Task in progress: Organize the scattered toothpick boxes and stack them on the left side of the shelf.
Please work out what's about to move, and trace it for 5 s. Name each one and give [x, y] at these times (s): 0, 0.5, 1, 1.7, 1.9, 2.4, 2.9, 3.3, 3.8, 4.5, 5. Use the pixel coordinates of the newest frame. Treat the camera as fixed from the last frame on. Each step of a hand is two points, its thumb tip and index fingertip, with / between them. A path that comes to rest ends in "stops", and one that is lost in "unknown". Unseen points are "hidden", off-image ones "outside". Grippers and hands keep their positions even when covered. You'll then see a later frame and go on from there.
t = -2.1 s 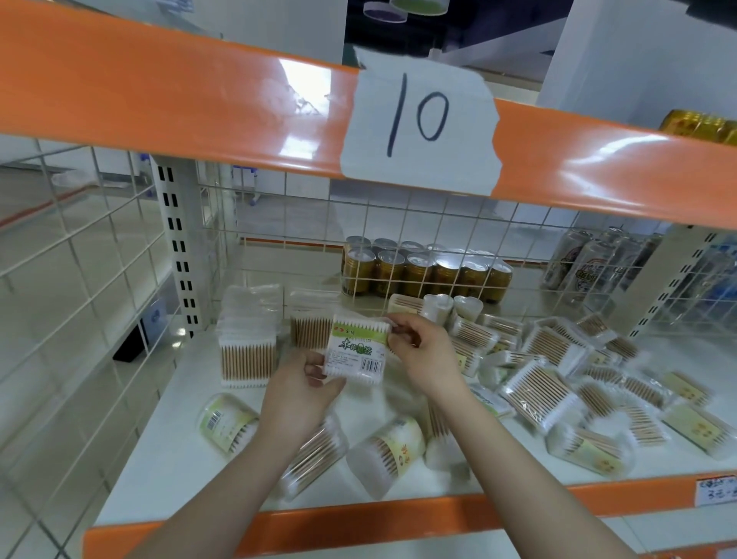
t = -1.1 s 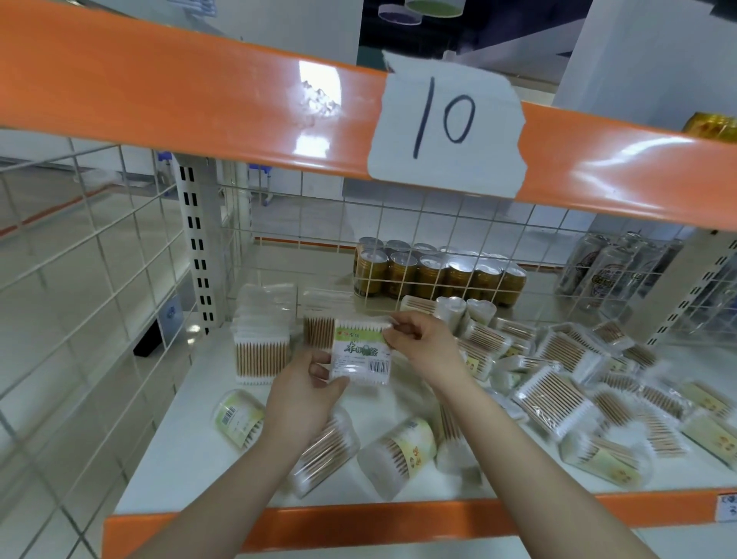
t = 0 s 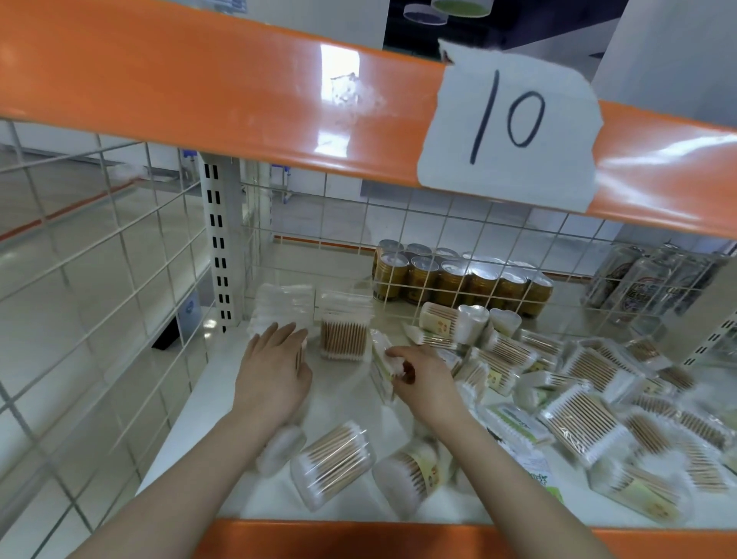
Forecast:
flat cotton swab packet with green label: [383, 367] [382, 369] [385, 375] [356, 356] [345, 353] [336, 346] [337, 346] [345, 346] stops
left hand: [302, 358]/[302, 331] [301, 346]/[299, 316] [301, 349]/[299, 314] [290, 375]/[292, 343] [292, 375]/[293, 348] [289, 377]/[290, 344] [303, 357]/[301, 350] [332, 373]/[337, 361] [400, 400]/[411, 374] [460, 432]/[467, 411] [452, 425]/[461, 408]
right hand: [396, 375]/[385, 344] [394, 375]/[373, 349] [383, 372]/[386, 344] [363, 358]/[358, 329] [356, 359]/[348, 329] [344, 345]/[336, 317] [351, 342]/[340, 311] [390, 353]/[385, 319] [464, 390]/[456, 355] [514, 439]/[530, 413] [517, 428]/[518, 411]

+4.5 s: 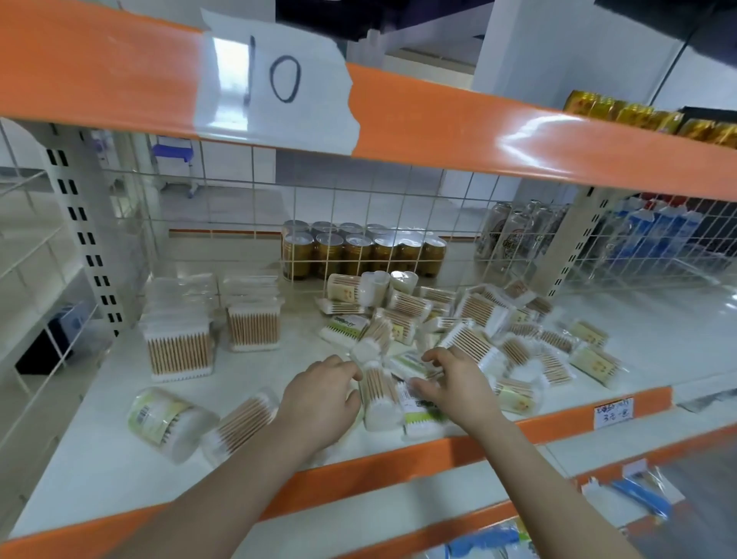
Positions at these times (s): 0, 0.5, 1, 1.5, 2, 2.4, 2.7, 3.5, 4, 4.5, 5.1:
flat cotton swab packet with green label: [411, 367] [405, 360] [407, 341] [352, 330] [306, 335] [293, 332] [287, 333] [291, 338] [288, 342] [280, 344] [295, 338]
left hand: [359, 378]/[366, 360] [352, 374]/[361, 359] [349, 373]/[358, 350] [336, 362]/[321, 307] [276, 363]/[279, 340] [255, 339]/[255, 328] [249, 339]/[259, 341] [261, 358]/[256, 347] [269, 370]/[262, 371] [260, 366]/[255, 359] [212, 358]/[219, 348]
right hand: [410, 377]/[423, 353] [413, 367]/[414, 354] [421, 343]/[423, 322] [379, 320]/[371, 318] [332, 332]/[321, 313] [312, 335]/[319, 317] [304, 325]/[315, 322] [307, 315]/[300, 298] [298, 307]/[289, 297] [298, 315]/[287, 301] [311, 313]/[300, 302]

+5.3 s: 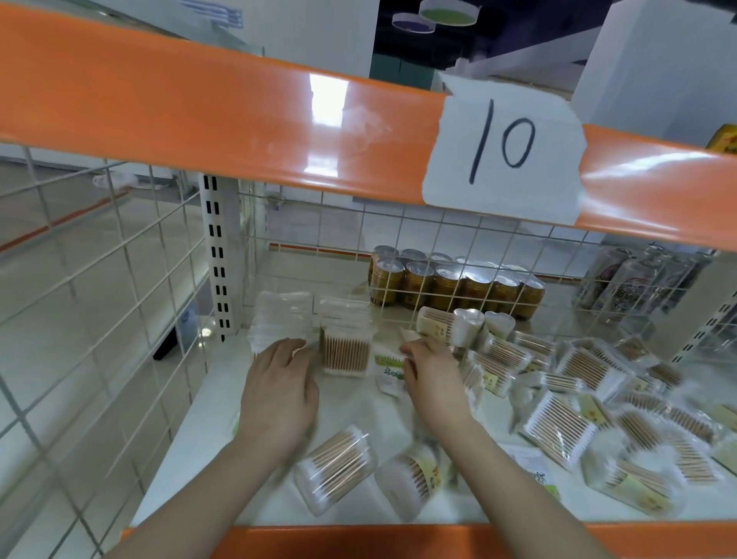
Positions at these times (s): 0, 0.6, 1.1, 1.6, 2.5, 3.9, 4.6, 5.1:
flat cotton swab packet with green label: [390, 370] [386, 380] [383, 385] [368, 374] [342, 363] stops
flat cotton swab packet with green label: [531, 469] [531, 469] [531, 469] [531, 469] [531, 469] hidden [531, 484] [537, 481]
left hand: [307, 379]/[310, 366] [297, 373]/[297, 344] [301, 365]/[302, 327] [293, 391]/[294, 361] [291, 393]/[294, 359] [407, 406]/[420, 387] [465, 455]/[476, 435] [474, 465]/[483, 457]
right hand: [411, 364]/[403, 353] [411, 391]/[379, 356] [389, 384]/[384, 350] [382, 400]/[380, 361] [353, 364]/[353, 332] [481, 404]/[477, 373] [522, 490]/[530, 456] [517, 496]/[537, 456]

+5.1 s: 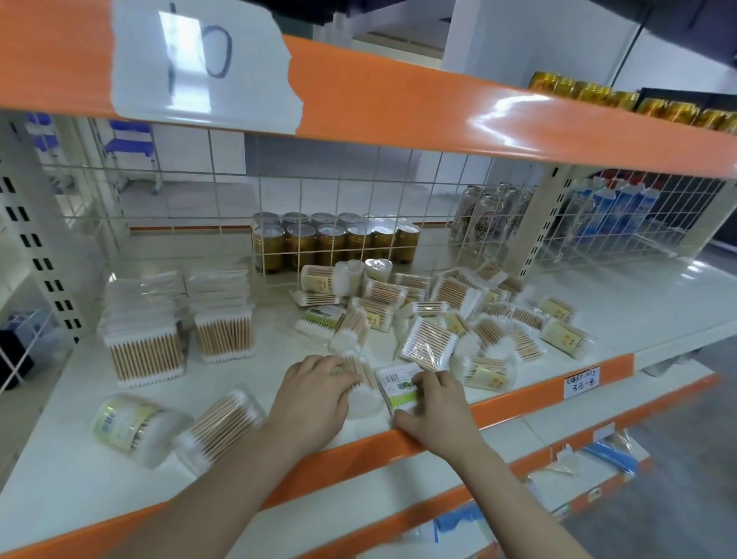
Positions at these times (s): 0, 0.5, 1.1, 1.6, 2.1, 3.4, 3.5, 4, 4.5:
flat cotton swab packet with green label: [401, 388] [403, 386] [405, 367] [352, 357] [316, 346] [288, 324] [286, 325] [275, 328] [263, 328]
left hand: [349, 391]/[363, 383] [350, 387]/[366, 366] [339, 377]/[353, 352] [324, 357]/[321, 324] [309, 360]/[298, 302] [276, 343]/[281, 349] [276, 343]/[279, 352] [272, 346]/[265, 349] [262, 343]/[255, 342]
right hand: [396, 407]/[411, 372] [392, 410]/[420, 378] [404, 395]/[424, 342] [372, 383]/[362, 322] [342, 370]/[324, 310] [329, 320]/[317, 293] [329, 320]/[313, 296] [321, 313]/[305, 298] [300, 317]/[295, 301]

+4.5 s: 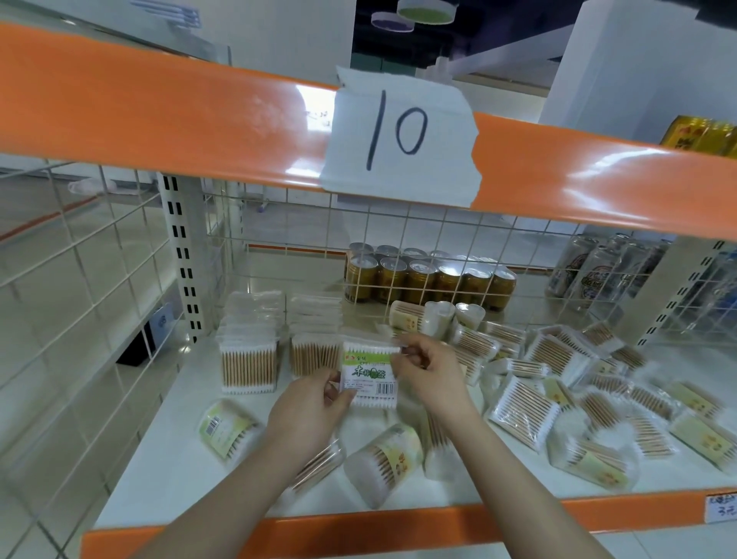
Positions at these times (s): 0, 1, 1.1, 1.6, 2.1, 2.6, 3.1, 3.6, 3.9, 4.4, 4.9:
flat cotton swab packet with green label: [370, 372] [358, 372] [356, 371] [343, 364] [308, 360] [288, 353] [289, 354] [317, 354] stops
left hand: [353, 378]/[345, 375] [290, 377]/[297, 363] [284, 377]/[293, 365] [260, 378]/[259, 360] [263, 359]/[264, 331] [259, 356]/[264, 323] [266, 362]/[270, 344] [313, 374]/[322, 363] [344, 367]/[353, 348] [335, 385]/[344, 367] [333, 368]/[335, 365]
right hand: [392, 357]/[389, 340] [373, 379]/[365, 354] [387, 380]/[362, 353] [362, 374]/[359, 340] [342, 361]/[341, 341] [322, 361]/[326, 338] [323, 362]/[328, 336] [375, 361]/[373, 338] [421, 369]/[415, 347] [430, 341]/[440, 312] [422, 325]/[425, 300]

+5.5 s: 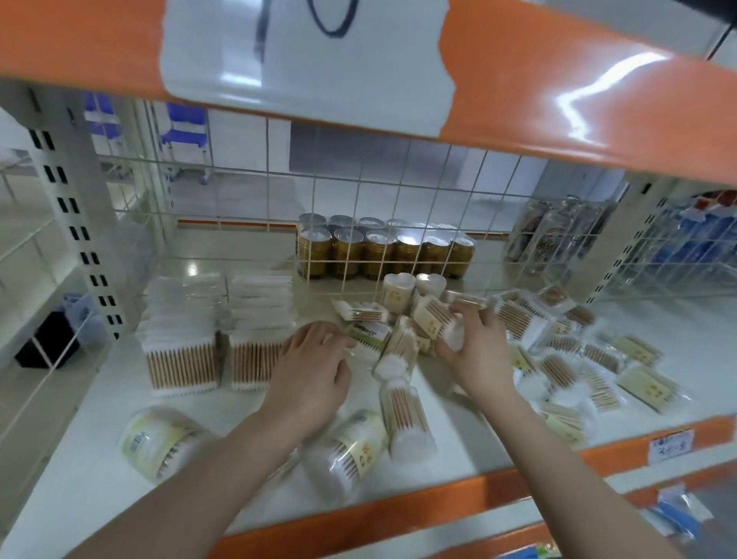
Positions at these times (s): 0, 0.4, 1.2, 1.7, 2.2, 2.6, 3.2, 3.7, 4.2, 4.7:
round toothpick tub with yellow label: [436, 320] [427, 350] [434, 342] stops
flat cotton swab packet with green label: [363, 312] [363, 312] [347, 309] [345, 292] [349, 309] [329, 328] [324, 329] [328, 323] [337, 339] [331, 341]
left hand: [344, 352]/[355, 328] [340, 355]/[353, 333] [290, 341]/[292, 310] [291, 334]/[296, 301] [294, 366]/[296, 331] [295, 388]/[292, 330] [286, 346]/[285, 335] [294, 338]/[287, 342] [312, 354]/[292, 297] [310, 358]/[296, 319]
right hand: [434, 339]/[452, 306] [427, 351]/[435, 321] [348, 307]/[350, 302] [353, 299]/[357, 299] [363, 286]/[362, 277] [353, 298]/[347, 292] [364, 321]/[348, 303] [349, 310]/[348, 296] [342, 302]/[337, 291] [338, 304]/[324, 295]

